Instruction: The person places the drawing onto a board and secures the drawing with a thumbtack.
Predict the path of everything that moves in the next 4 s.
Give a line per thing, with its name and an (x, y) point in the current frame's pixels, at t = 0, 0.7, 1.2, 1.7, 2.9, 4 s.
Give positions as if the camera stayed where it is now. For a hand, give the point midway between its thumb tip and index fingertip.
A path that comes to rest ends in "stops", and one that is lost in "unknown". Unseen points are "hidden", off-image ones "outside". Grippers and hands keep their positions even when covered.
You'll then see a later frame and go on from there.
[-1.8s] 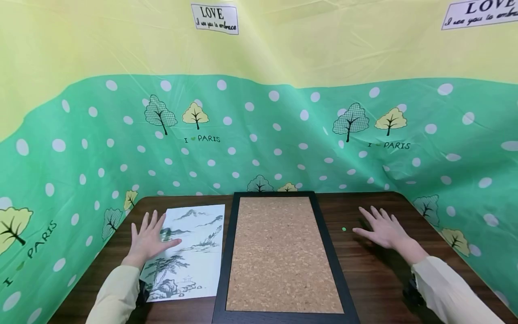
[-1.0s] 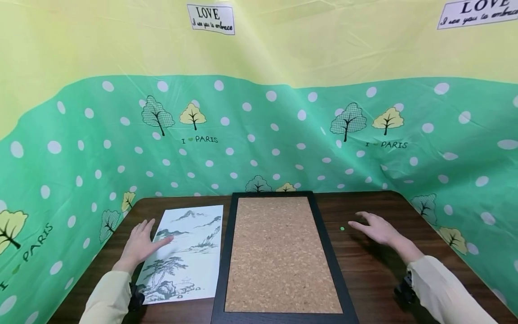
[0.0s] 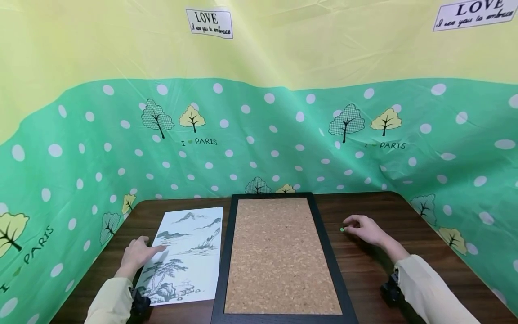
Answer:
ink landscape drawing: (185, 254) (184, 254) (184, 253) (182, 252) (179, 225) (247, 237)
left hand: (160, 244) (161, 251) (159, 252) (153, 248) (150, 228) (220, 233)
right hand: (354, 228) (350, 230) (351, 232) (351, 232) (345, 230) (341, 228)

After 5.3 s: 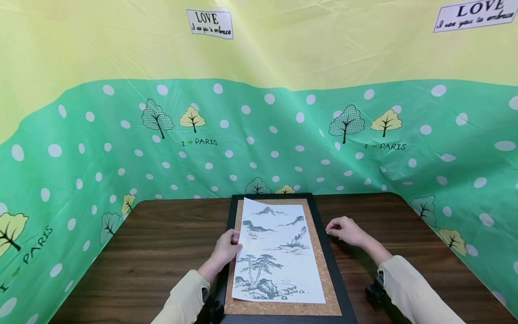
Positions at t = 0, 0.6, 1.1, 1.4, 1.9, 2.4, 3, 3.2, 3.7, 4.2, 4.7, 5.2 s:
green thumbtack: (328, 232) (330, 232) (320, 223) (312, 216) (300, 209) (289, 210) (286, 209) stops
left hand: (249, 242) (241, 239) (233, 244) stops
right hand: (336, 233) (339, 232) (329, 224) (321, 217) (308, 210) (297, 211) (294, 208) stops

